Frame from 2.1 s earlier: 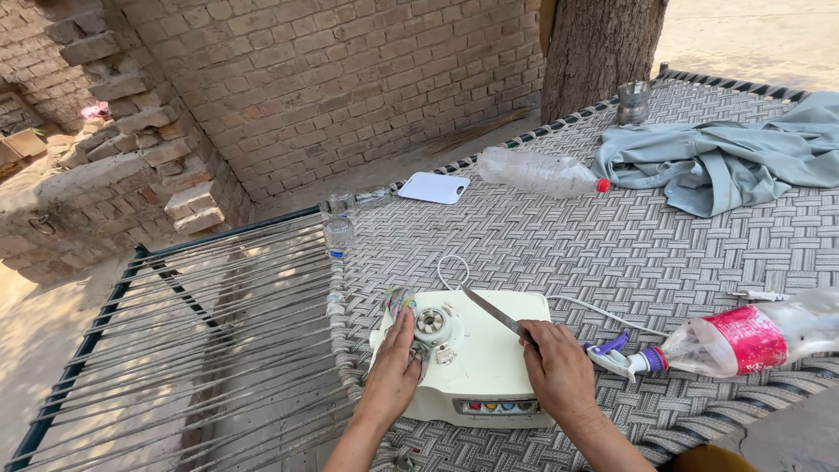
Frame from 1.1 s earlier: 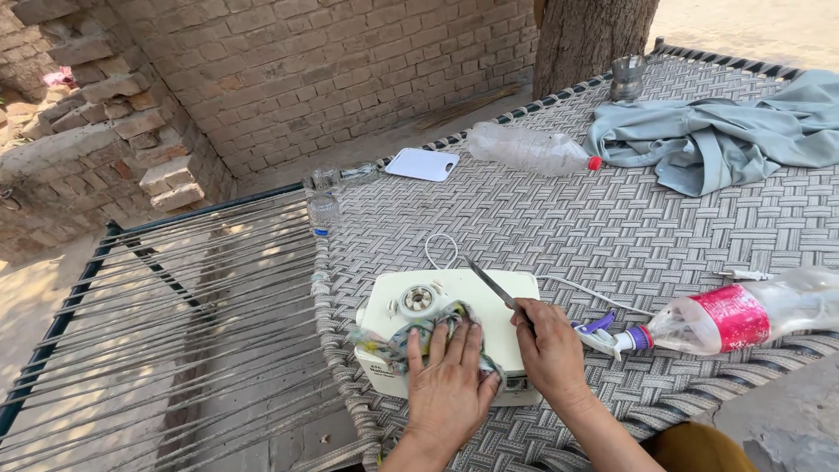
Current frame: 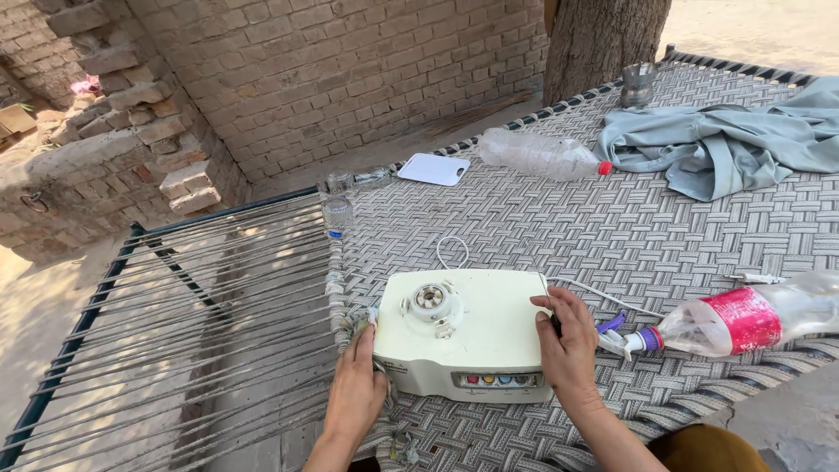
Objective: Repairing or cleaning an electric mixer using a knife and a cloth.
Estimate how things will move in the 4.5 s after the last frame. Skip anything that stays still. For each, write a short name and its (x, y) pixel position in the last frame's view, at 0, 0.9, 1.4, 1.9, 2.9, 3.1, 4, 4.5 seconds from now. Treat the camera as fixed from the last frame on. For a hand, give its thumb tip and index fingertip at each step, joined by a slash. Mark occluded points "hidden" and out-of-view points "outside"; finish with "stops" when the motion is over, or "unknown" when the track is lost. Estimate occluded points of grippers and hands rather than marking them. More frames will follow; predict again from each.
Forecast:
floral cleaning cloth: (363, 334) (390, 353) (435, 351) (443, 394) (457, 389) (468, 388) (477, 390) (474, 393)
black-handled knife: (553, 312) (576, 274) (660, 312) (616, 370) (565, 451) (570, 460) (533, 405) (528, 411)
cream electric mixer base: (461, 330) (485, 307) stops
left hand: (374, 373)/(368, 325) (418, 387)/(391, 353) (458, 388)/(450, 367) (484, 386)/(469, 371) (513, 395)/(510, 383) (508, 400)/(499, 382) (470, 288)/(444, 264) (469, 291)/(445, 268)
right hand: (540, 314)/(534, 301) (572, 288)/(566, 279) (660, 316)/(651, 319) (632, 410)/(629, 381) outside/(583, 456) outside/(567, 440) (549, 449)/(542, 399) (547, 456)/(542, 403)

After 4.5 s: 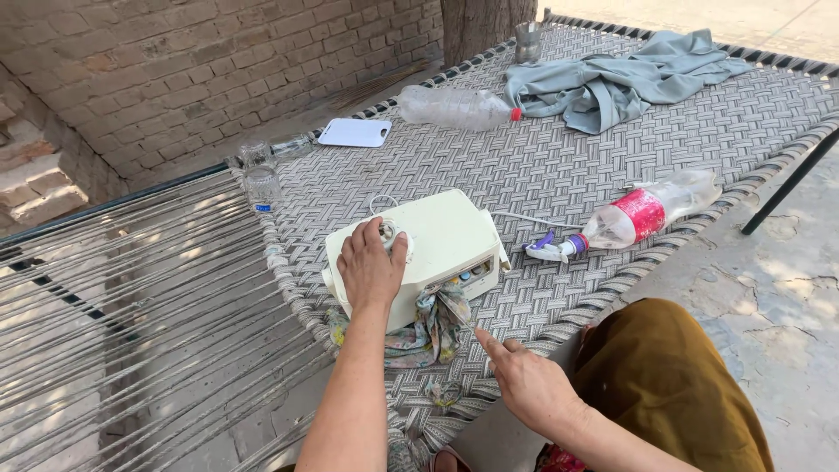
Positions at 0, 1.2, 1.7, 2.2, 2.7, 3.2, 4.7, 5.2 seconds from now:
black-handled knife: (476, 333) (476, 338) (491, 337) (492, 334) (493, 332) (487, 330) (488, 329) (509, 337)
right hand: (498, 366)/(486, 324) (497, 368)/(484, 326) (517, 377)/(500, 331) (517, 374)/(499, 327) (516, 371)/(497, 324) (514, 370)/(496, 325) (513, 368)/(496, 323) (536, 382)/(522, 336)

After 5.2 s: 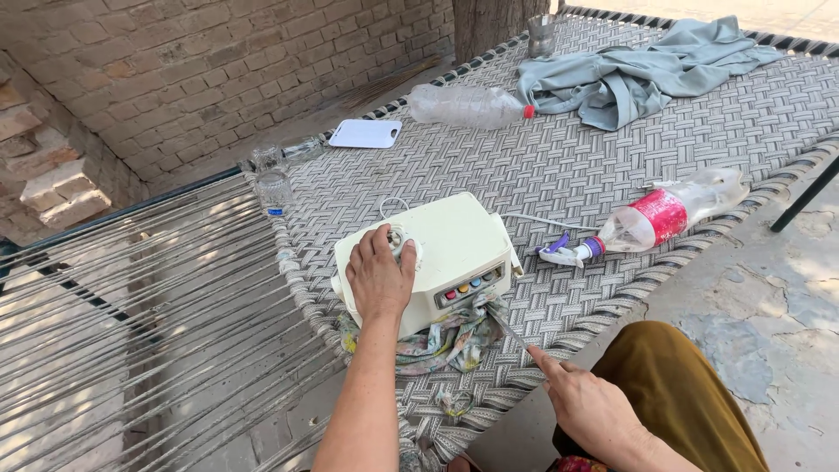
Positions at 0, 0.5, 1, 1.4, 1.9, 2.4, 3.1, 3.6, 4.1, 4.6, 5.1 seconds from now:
floral cleaning cloth: (443, 341) (448, 336) (445, 334) (444, 332) (446, 332) (445, 332) (448, 333) (453, 332) stops
black-handled knife: (522, 342) (517, 332) (510, 328) (510, 327) (509, 325) (508, 328) (518, 331) (536, 328) (532, 315) stops
right hand: (550, 389)/(535, 341) (541, 376)/(526, 326) (536, 372)/(521, 326) (534, 371)/(518, 324) (532, 367)/(519, 320) (531, 366)/(518, 321) (542, 376)/(529, 327) (557, 372)/(545, 324) (553, 354)/(545, 313) stops

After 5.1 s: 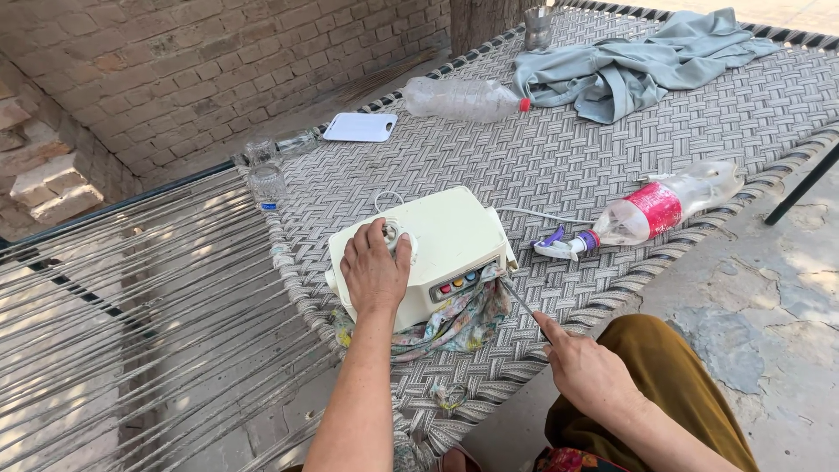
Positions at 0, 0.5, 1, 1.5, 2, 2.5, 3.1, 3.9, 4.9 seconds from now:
floral cleaning cloth: (454, 324) (453, 323) (447, 327) (438, 333) (438, 333) (426, 339) (418, 325) stops
black-handled knife: (530, 311) (518, 320) (506, 333) (517, 367) (551, 306) (542, 291) stops
right hand: (549, 351)/(538, 307) (535, 367)/(529, 318) (526, 380)/(524, 332) (551, 395)/(522, 352) (584, 295)/(555, 288) (462, 334)/(462, 323) (435, 322)/(435, 277) (434, 322)/(440, 284) (431, 338)/(444, 290)

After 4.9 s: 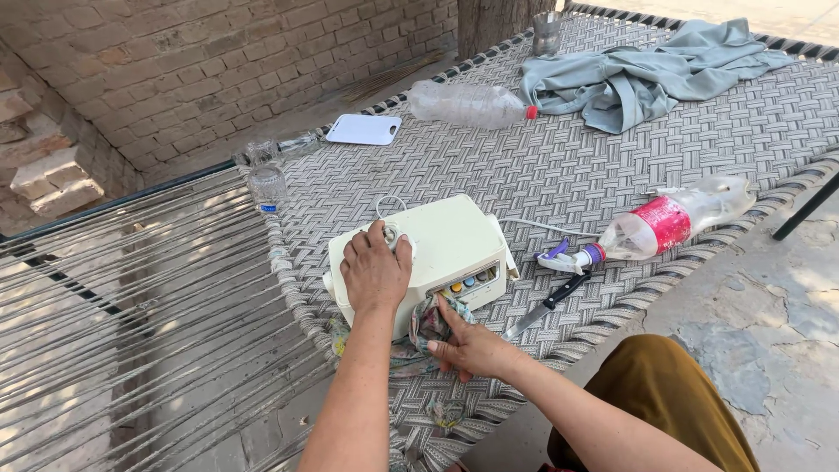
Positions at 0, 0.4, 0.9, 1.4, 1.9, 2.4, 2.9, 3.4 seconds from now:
floral cleaning cloth: (422, 333) (427, 335) (435, 340) (428, 345) (427, 348) (421, 351) (427, 351) (432, 348)
right hand: (429, 345)/(443, 295) (454, 349)/(441, 294) (476, 333)/(478, 321) (468, 328)/(473, 328) (461, 311)/(459, 297) (453, 321)/(441, 305) (462, 324)/(442, 300) (474, 316)/(453, 294)

